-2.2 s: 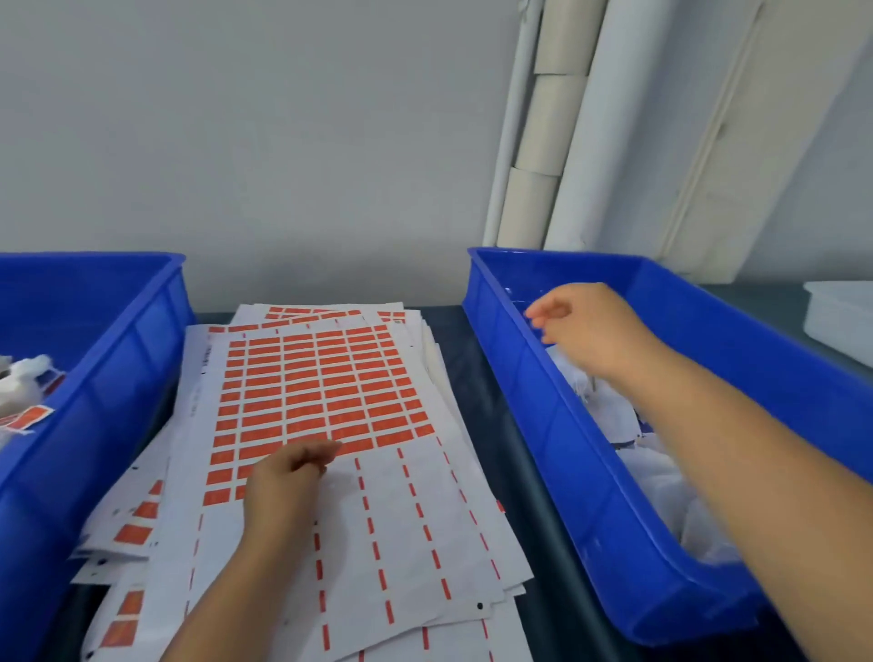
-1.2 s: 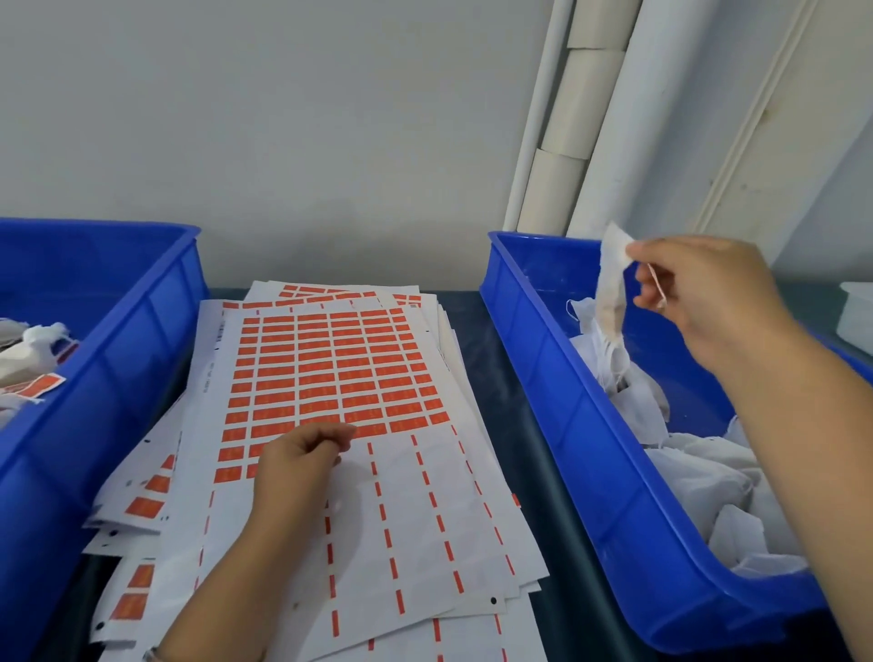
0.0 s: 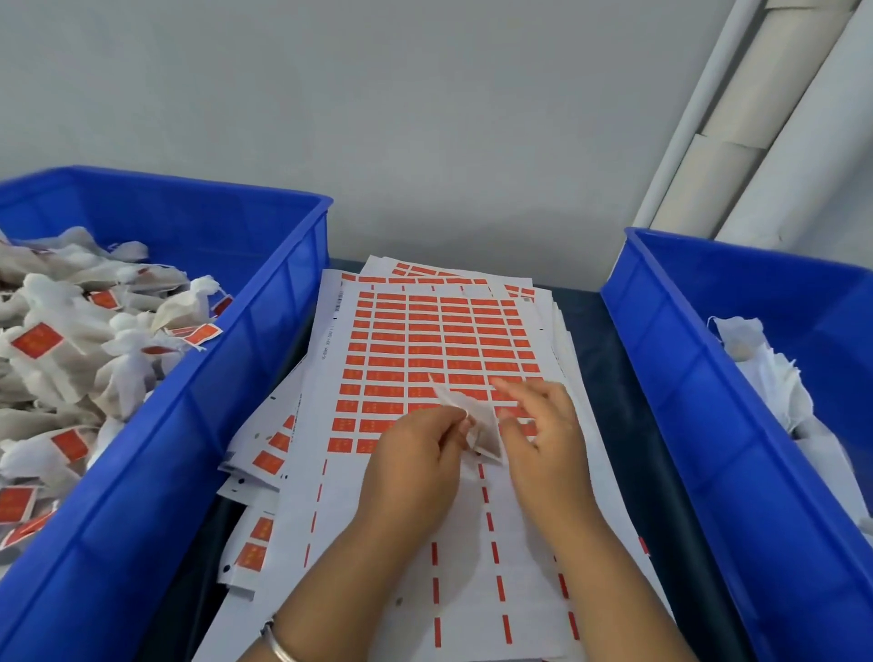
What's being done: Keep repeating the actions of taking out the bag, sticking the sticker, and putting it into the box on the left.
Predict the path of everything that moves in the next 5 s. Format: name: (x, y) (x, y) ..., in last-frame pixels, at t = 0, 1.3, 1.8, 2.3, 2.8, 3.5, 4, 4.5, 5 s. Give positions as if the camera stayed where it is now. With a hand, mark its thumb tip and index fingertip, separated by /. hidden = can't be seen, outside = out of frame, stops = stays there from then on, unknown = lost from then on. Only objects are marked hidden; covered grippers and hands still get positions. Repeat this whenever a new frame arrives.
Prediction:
white drawstring tea bag: (473, 420) (482, 454) (538, 418) (508, 426) (483, 447) (484, 439) (510, 452) (503, 453) (504, 474)
left hand: (465, 415)/(476, 411) (408, 379)/(428, 382) (442, 396)/(440, 405) (490, 420)/(503, 425) (460, 403)/(469, 411) (451, 408)/(461, 413) (492, 434)/(494, 409) (477, 425)/(474, 438) (419, 387)/(418, 382)
right hand: (488, 401)/(483, 380) (439, 461)/(450, 460) (536, 384)/(516, 369) (475, 419)/(475, 420) (452, 444)/(467, 443) (460, 418)/(466, 419) (492, 421)/(483, 411) (486, 418)/(478, 407) (476, 448)/(480, 417)

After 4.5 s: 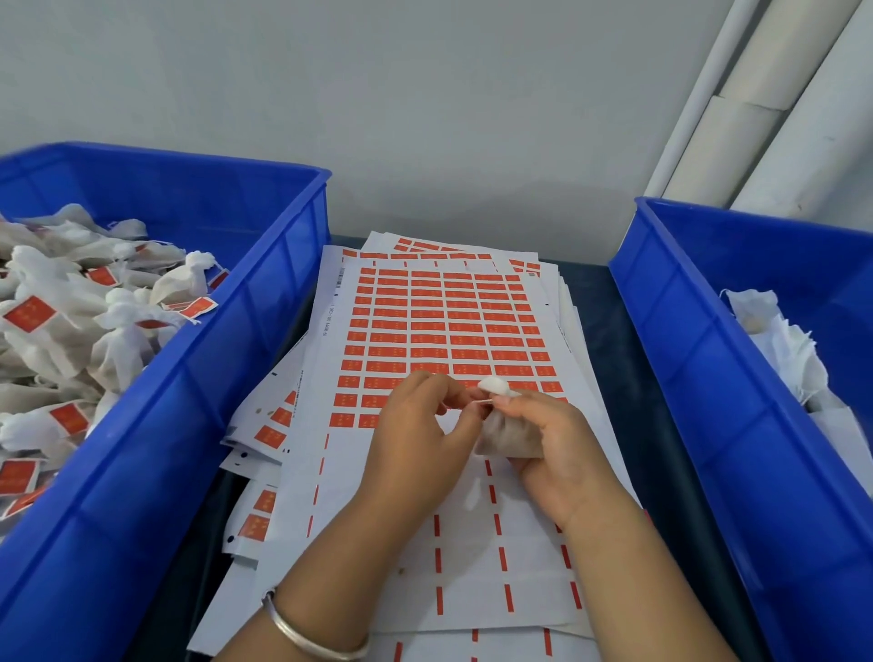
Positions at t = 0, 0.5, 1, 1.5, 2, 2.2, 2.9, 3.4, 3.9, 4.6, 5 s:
white drawstring tea bag: (506, 426) (507, 448) (427, 475) (413, 456) (431, 460) (431, 460) (430, 465) stops
sheet of red stickers: (446, 407) (446, 407) (446, 407) (446, 407) (446, 407) (446, 407) (429, 413) (426, 414) (424, 415) (417, 418) (434, 413)
left hand: (479, 398)/(476, 411) (420, 361)/(419, 356) (435, 362)/(437, 357) (382, 400)/(369, 372) (404, 437)/(377, 385) (402, 432)/(377, 385) (390, 433)/(389, 399) (391, 428)/(386, 401) (388, 427)/(383, 402) (375, 411)/(375, 412) (316, 376)/(330, 387)
right hand: (489, 391)/(480, 380) (479, 422)/(483, 391) (457, 395)/(425, 404) (430, 381)/(409, 378) (440, 390)/(429, 387) (441, 390)/(426, 388) (441, 393)/(424, 389) (439, 394)/(423, 388) (436, 391)/(424, 390) (437, 394)/(423, 390) (464, 371)/(449, 347)

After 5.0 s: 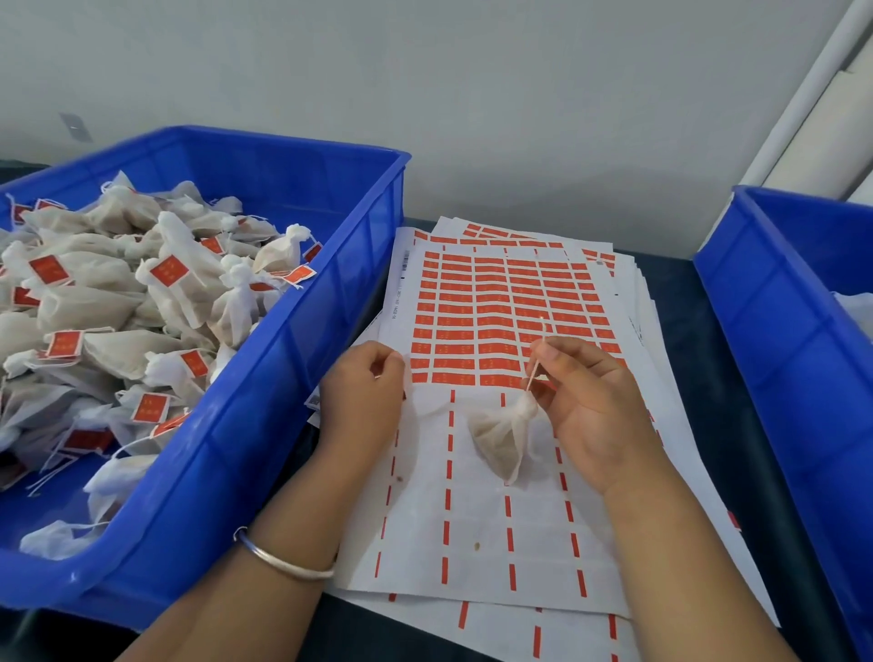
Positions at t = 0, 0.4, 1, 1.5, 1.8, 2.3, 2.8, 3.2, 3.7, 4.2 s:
white drawstring tea bag: (502, 438) (506, 438) (520, 437) (521, 436) (527, 439) (528, 440) (526, 436) (513, 415) hidden hidden
red sticker label: hidden (480, 335) (551, 345) (561, 354) (577, 363) (582, 369) (554, 351) (539, 335) hidden hidden
left hand: (392, 348)/(406, 359) (456, 305)/(472, 312) (529, 326)/(547, 327) (539, 349)/(553, 345) (545, 365)/(572, 361) (573, 350)/(581, 349) (543, 332)/(556, 340) (534, 326)/(535, 331) (303, 114)/(274, 67) (502, 327)/(505, 290)
right hand: (548, 349)/(531, 326) (559, 345)/(544, 324) (568, 327)/(564, 322) (580, 322)/(577, 319) (583, 320)/(584, 319) (580, 321)/(577, 320) (548, 341)/(560, 318) (555, 351)/(558, 309) (527, 361)/(515, 354) (589, 310)/(581, 314)

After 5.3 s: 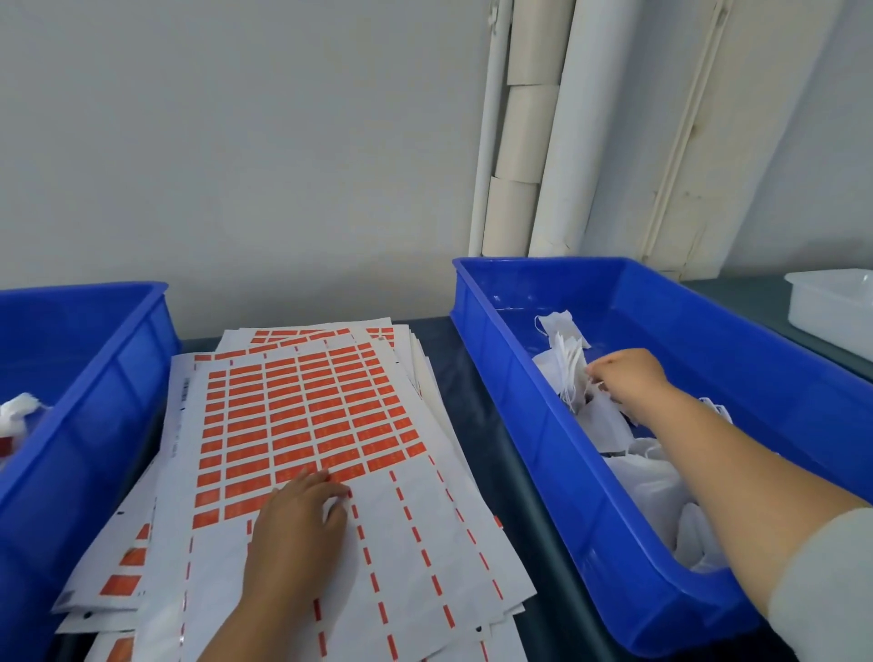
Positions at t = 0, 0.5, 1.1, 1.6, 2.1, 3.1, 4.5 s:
white drawstring tea bag: (578, 378) (483, 322) (355, 428) (350, 451) (348, 467) (343, 500) (403, 459)
left hand: (342, 490)/(342, 476) (346, 485)/(349, 472) (358, 467)/(339, 439) (356, 484)/(351, 467) (366, 475)/(378, 451) (322, 463)/(321, 462) (381, 497)/(385, 493)
right hand: (598, 376)/(597, 385) (503, 252)/(490, 261) (334, 438)/(326, 452) (315, 475)/(316, 474) (346, 451)/(329, 461) (331, 482)/(335, 474) (389, 429)/(371, 433)

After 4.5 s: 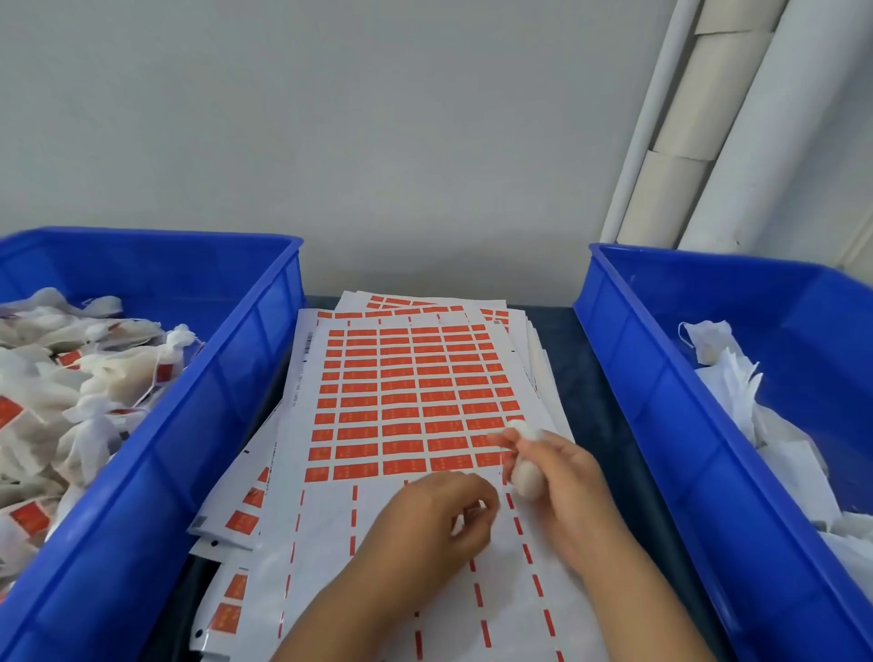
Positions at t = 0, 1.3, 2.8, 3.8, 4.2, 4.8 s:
white drawstring tea bag: (527, 467) (470, 492) (482, 489) (476, 516) (494, 502) (609, 518)
left hand: (496, 502)/(504, 500) (438, 456)/(454, 469) (478, 474)/(464, 484) (409, 435)/(415, 426) (486, 420)/(489, 404) (555, 473)/(517, 427)
right hand: (512, 428)/(492, 429) (453, 458)/(453, 459) (473, 455)/(457, 437) (438, 504)/(433, 467) (524, 446)/(482, 436) (623, 426)/(612, 432)

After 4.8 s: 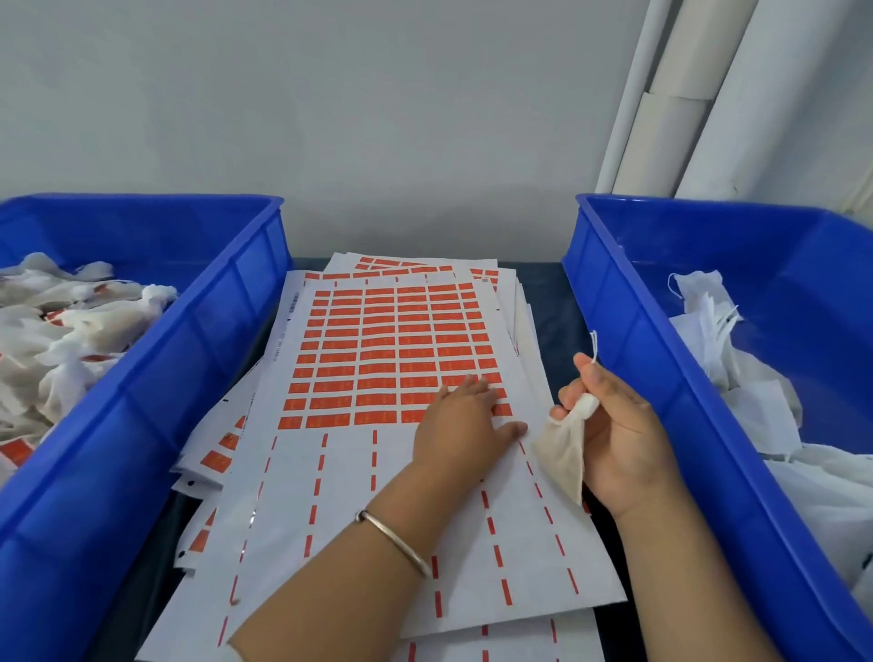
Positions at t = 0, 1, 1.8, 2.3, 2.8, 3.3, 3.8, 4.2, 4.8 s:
white drawstring tea bag: (563, 450) (552, 476) (564, 482) (561, 486) (563, 486) (412, 448) (415, 450) (416, 450) (420, 456)
red sticker label: (498, 410) (498, 410) (500, 407) (495, 407) (431, 374) (422, 358) (441, 383) (448, 385) (460, 398)
sheet of red stickers: (396, 420) (395, 430) (393, 427) (388, 431) (379, 432) (368, 418) stops
left hand: (527, 417)/(494, 377) (503, 416)/(500, 413) (507, 405)/(503, 400) (494, 396)/(494, 397) (417, 361)/(414, 363) (407, 348)/(417, 347) (431, 368)/(443, 375) (430, 372)/(446, 379) (455, 389)/(460, 394)
right hand: (581, 364)/(569, 370) (530, 400)/(528, 409) (516, 402)/(512, 404) (508, 410)/(508, 410) (518, 403)/(514, 403) (440, 374)/(427, 383) (454, 368)/(446, 373) (457, 367)/(451, 372) (466, 366)/(466, 363)

